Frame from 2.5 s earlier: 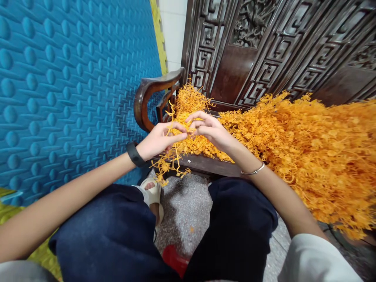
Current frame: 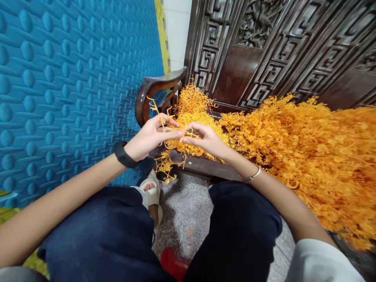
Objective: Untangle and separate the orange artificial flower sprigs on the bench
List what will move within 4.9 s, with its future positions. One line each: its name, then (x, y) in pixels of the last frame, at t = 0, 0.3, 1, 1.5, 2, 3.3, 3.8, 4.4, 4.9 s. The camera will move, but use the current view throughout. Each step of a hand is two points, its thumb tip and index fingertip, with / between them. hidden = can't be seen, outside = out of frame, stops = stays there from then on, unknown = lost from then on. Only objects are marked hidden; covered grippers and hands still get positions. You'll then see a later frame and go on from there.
orange artificial flower sprig: (168, 143) (168, 149) (178, 149) (180, 146) (182, 148) (172, 153) (176, 151) (199, 151) (201, 158)
left hand: (183, 134)/(175, 125) (185, 136)/(171, 134) (187, 126)/(179, 131) (187, 125)/(180, 129) (184, 125)/(179, 127) (182, 131)/(182, 127) (185, 135)/(186, 128) (176, 160)/(189, 123) (186, 155)/(197, 142)
right hand: (179, 143)/(183, 138) (183, 134)/(186, 134) (190, 120)/(193, 122) (189, 117)/(189, 119) (186, 116)/(185, 118) (207, 124)/(207, 118) (187, 129)/(189, 128) (212, 112)/(212, 115) (211, 117)/(208, 121)

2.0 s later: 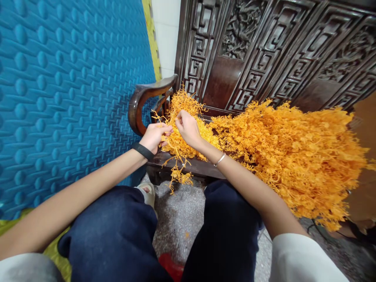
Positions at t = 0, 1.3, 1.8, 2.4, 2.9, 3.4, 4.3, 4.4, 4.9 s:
orange artificial flower sprig: (175, 150) (165, 155) (169, 153) (190, 152) (191, 157) (196, 161) (169, 138) (171, 135) (172, 145)
left hand: (175, 128)/(171, 130) (174, 134)/(174, 131) (177, 138)/(177, 131) (168, 159)/(179, 126) (178, 156)/(188, 143) (189, 174)/(198, 163) (178, 139)/(164, 135) (179, 142)/(166, 134) (185, 139)/(180, 138)
right hand: (178, 120)/(177, 123) (197, 127)/(197, 122) (178, 132)/(180, 132) (200, 116)/(200, 119) (197, 121)/(195, 124) (205, 111)/(196, 120) (193, 130)/(191, 125) (192, 130)/(192, 124) (190, 138)/(187, 134)

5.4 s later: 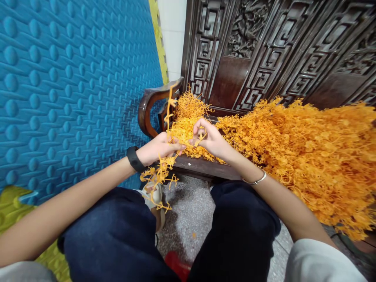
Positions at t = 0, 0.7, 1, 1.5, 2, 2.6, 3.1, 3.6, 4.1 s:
orange artificial flower sprig: (168, 155) (162, 154) (156, 153) (173, 152) (173, 151) (165, 150) (170, 151) (160, 123) (199, 158)
left hand: (188, 148)/(182, 156) (189, 148)/(177, 153) (175, 140)/(165, 153) (190, 139)/(180, 145) (186, 140)/(178, 149) (179, 128)/(177, 132) (181, 118)/(181, 124) (161, 91)/(161, 101) (191, 151)/(186, 160)
right hand: (192, 143)/(196, 134) (195, 141)/(193, 144) (217, 125)/(220, 122) (201, 130)/(197, 127) (183, 143)/(183, 137) (178, 133)/(186, 139) (182, 136)/(190, 140) (185, 152)/(187, 156) (205, 132)/(207, 134)

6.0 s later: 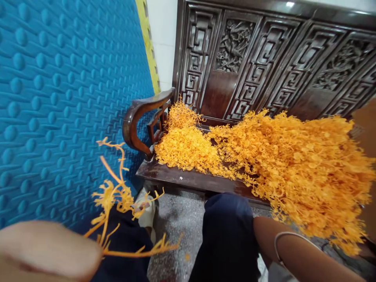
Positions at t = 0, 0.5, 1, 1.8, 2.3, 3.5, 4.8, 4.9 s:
orange artificial flower sprig: hidden hidden hidden (160, 188) (156, 169) (165, 153) (168, 145) (166, 146)

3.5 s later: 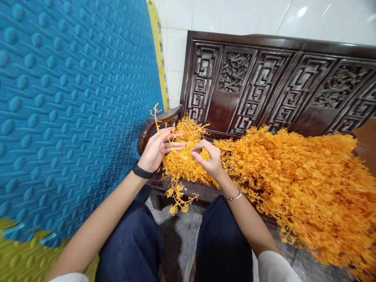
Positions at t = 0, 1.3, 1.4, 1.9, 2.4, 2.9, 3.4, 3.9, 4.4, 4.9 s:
orange artificial flower sprig: (173, 164) (176, 157) (174, 158) (175, 160) (170, 164) (169, 167) (166, 162) (168, 170) (168, 172) (165, 166)
left hand: (171, 132)/(176, 129) (178, 143)/(176, 142) (176, 142)/(176, 141) (174, 145)/(173, 143) (181, 150)/(178, 151) (181, 149)/(177, 151) (171, 149)/(164, 152) (175, 146)/(176, 154) (180, 155)/(179, 149) (172, 144)/(175, 143)
right hand: (191, 153)/(194, 153) (193, 143)/(201, 139) (192, 145)/(198, 141) (180, 152)/(184, 151) (182, 151)/(186, 152) (181, 150)/(183, 150) (197, 139)/(201, 142) (197, 148)/(197, 145) (188, 156)/(184, 153) (179, 162)/(172, 172)

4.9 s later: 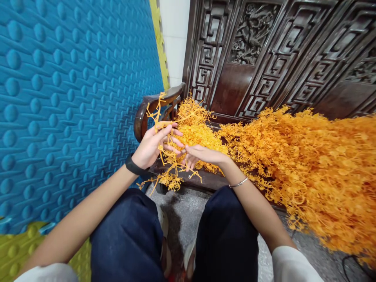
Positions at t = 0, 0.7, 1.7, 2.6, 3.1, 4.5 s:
orange artificial flower sprig: (167, 153) (195, 185) (202, 153) (169, 161) (161, 168) (164, 165)
left hand: (175, 126)/(178, 126) (233, 210)/(242, 195) (177, 178)/(194, 152) (178, 134)/(176, 137) (182, 157)/(177, 162) (183, 153)/(186, 155)
right hand: (183, 148)/(175, 159) (171, 155)/(161, 152) (203, 129)/(191, 124) (178, 151)/(173, 149) (180, 153)/(185, 150) (186, 141)/(184, 143)

